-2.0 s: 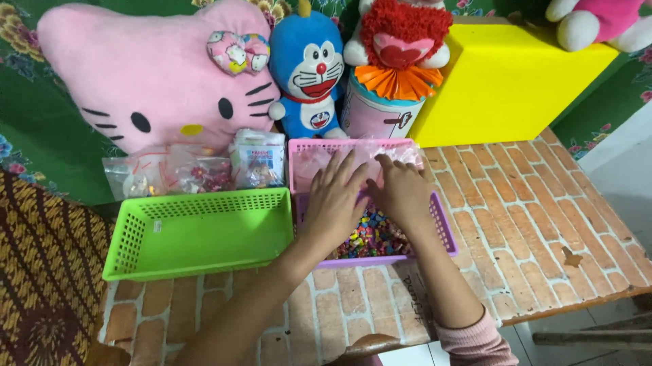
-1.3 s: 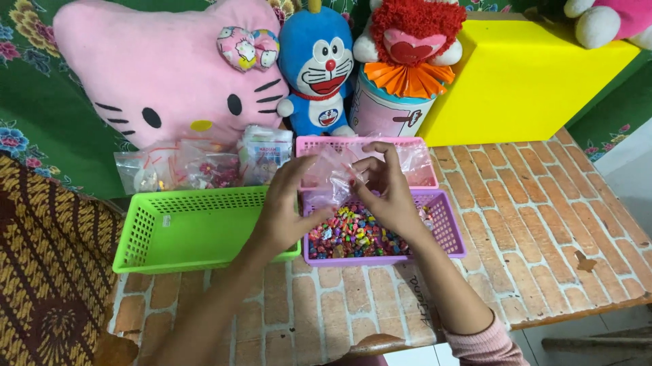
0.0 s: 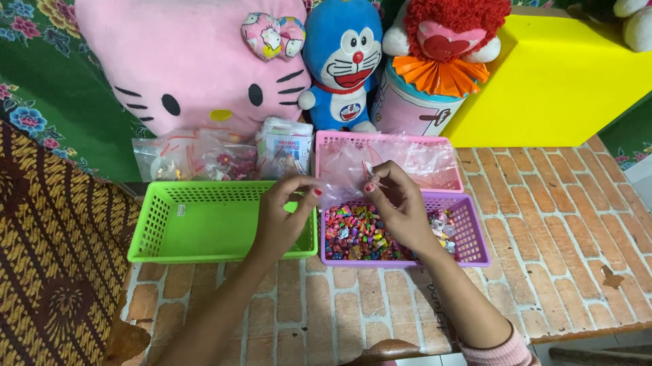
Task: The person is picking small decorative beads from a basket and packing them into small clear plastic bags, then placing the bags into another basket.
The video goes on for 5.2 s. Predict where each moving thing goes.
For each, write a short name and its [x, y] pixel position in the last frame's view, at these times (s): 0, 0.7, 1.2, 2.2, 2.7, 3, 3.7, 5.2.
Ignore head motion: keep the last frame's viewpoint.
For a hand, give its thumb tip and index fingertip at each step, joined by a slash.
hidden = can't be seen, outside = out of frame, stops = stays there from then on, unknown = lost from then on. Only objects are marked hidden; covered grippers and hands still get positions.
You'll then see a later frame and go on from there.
small clear zip bag: [343, 178] [333, 228] [327, 229] [319, 199] [328, 205] [330, 200] [337, 205] [346, 191]
left hand: [318, 191]/[322, 184] [348, 249]/[360, 210] [331, 247]/[357, 217] [332, 212]/[328, 177] [338, 219]/[337, 187] [341, 217]/[337, 180] [340, 216]/[342, 187] [334, 217]/[341, 196]
right hand: [366, 184]/[372, 188] [345, 230]/[345, 233] [341, 229]/[337, 231] [353, 212]/[346, 210] [348, 239]/[342, 232] [346, 215]/[338, 208] [352, 197]/[347, 192] [367, 184]/[377, 166]

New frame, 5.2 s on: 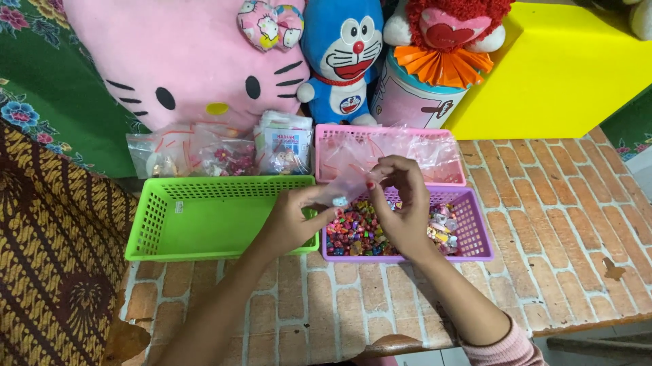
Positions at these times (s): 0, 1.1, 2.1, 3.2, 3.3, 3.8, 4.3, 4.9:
small clear zip bag: [347, 186] [351, 190] [343, 200] [340, 205] [340, 205] [339, 204] [343, 200] [341, 188]
left hand: [335, 212]/[342, 190] [338, 222]/[341, 182] [333, 196]/[337, 188] [334, 201]/[340, 197] [333, 200]/[339, 198] [327, 195]/[330, 190] [331, 194]/[334, 188] [327, 191]/[329, 186]
right hand: [369, 178]/[380, 160] [378, 170]/[381, 158] [359, 193]/[356, 197] [344, 199]/[342, 203] [344, 198]/[341, 204] [348, 196]/[348, 199] [354, 191]/[352, 196] [346, 201]/[357, 167]

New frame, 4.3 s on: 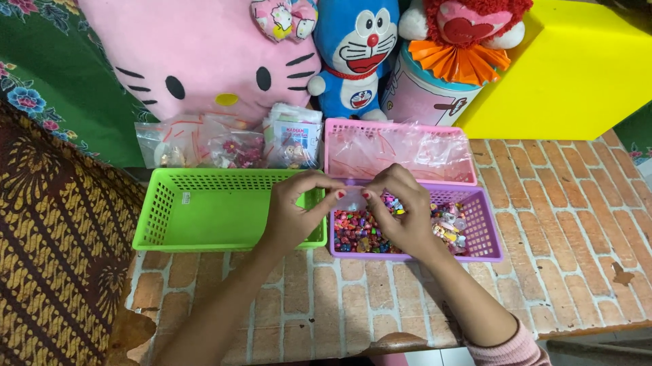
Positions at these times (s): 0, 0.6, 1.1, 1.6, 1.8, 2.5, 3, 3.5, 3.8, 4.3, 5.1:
small clear zip bag: [352, 198] [352, 185] [277, 205] hidden hidden hidden hidden hidden hidden [263, 221] hidden
pale blue star bead: [352, 206] [347, 199] hidden hidden hidden hidden hidden hidden hidden [276, 235] hidden
small white sticker: [185, 197] [185, 197] hidden hidden hidden hidden hidden hidden hidden [242, 198] [339, 197]
left hand: [340, 192]/[345, 185] [336, 188]/[339, 184] [189, 160]/[197, 138] [153, 175]/[156, 156] [154, 176]/[161, 156] [143, 179]/[161, 160] [146, 175]/[164, 158] [153, 177]/[169, 160] [154, 177]/[169, 157] [186, 153]/[181, 136] [331, 200]/[345, 167]
right hand: [364, 189]/[362, 194] [356, 199]/[368, 165] [300, 224]/[288, 187] [215, 204]/[208, 206] [200, 193]/[205, 204] [185, 187]/[188, 199] [187, 192]/[184, 199] [191, 195]/[188, 200] [196, 196]/[189, 201] [271, 195]/[267, 190] [345, 202]/[345, 197]

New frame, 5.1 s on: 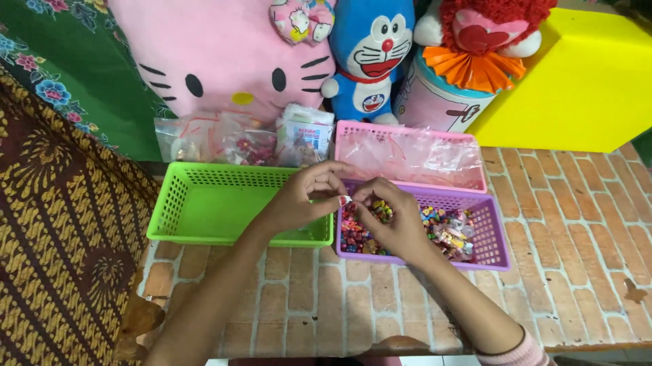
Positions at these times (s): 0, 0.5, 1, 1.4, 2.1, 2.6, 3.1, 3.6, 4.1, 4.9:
left hand: [339, 203]/[354, 171] [336, 210]/[350, 164] [343, 208]/[352, 176] [338, 197]/[342, 154] [333, 186]/[341, 162] [333, 186]/[342, 165] [332, 188]/[339, 159] [331, 187]/[339, 160] [334, 188]/[343, 168] [335, 188]/[344, 171]
right hand: [353, 205]/[353, 200] [359, 203]/[354, 199] [351, 209]/[343, 198] [353, 210]/[350, 206] [352, 215]/[371, 233] [365, 197]/[358, 210] [363, 200]/[354, 188] [366, 206]/[371, 226] [363, 205]/[359, 215] [350, 221]/[362, 234]

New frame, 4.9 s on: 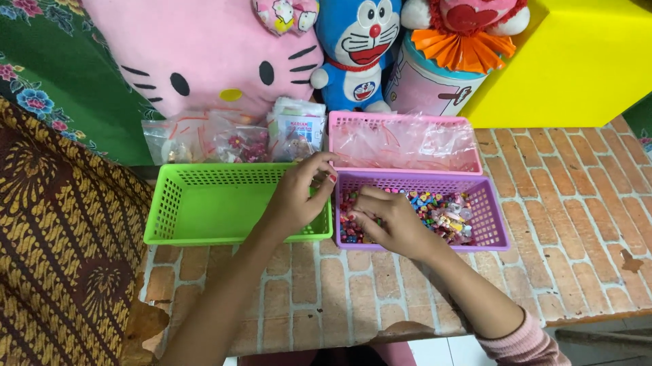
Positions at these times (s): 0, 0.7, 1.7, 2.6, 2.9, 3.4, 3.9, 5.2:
left hand: [330, 179]/[338, 161] [330, 179]/[337, 162] [331, 181]/[340, 166] [333, 181]/[343, 171] [333, 181]/[342, 171] [333, 181]/[341, 170] [333, 185]/[343, 178] [332, 180]/[338, 171]
right hand: [348, 212]/[361, 224] [356, 211]/[366, 218] [353, 198]/[367, 198] [361, 197]/[361, 158] [351, 202]/[359, 165] [385, 186]/[370, 167] [391, 180]/[371, 170] [398, 172]/[411, 144]

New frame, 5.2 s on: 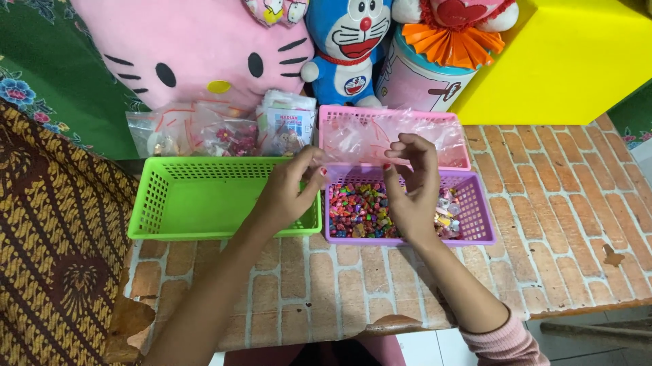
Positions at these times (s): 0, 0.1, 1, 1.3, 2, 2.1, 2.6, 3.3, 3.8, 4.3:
small clear zip bag: [354, 149] [343, 156] [342, 190] [348, 194] [341, 189] [340, 190] [334, 192] [332, 182] [331, 175] [314, 164]
clear packet of colorful charms: [446, 213] [446, 213] [446, 213] [446, 213] [446, 213] [446, 213] [431, 217] [387, 197] [383, 204] [381, 203]
left hand: [323, 174]/[328, 165] [319, 175]/[327, 152] [333, 190]/[341, 164] [344, 226]/[349, 163] [346, 206]/[341, 169] [339, 204]/[334, 177] [341, 208]/[344, 174] [339, 201]/[339, 139] [337, 197]/[314, 142] [325, 176]/[313, 130]
right hand: [388, 166]/[401, 139] [367, 176]/[375, 140] [338, 212]/[338, 174] [335, 213]/[339, 178] [333, 215]/[338, 176] [343, 216]/[349, 169] [422, 227]/[441, 213] [389, 201]/[365, 183] [400, 194]/[368, 182] [393, 183]/[374, 166]

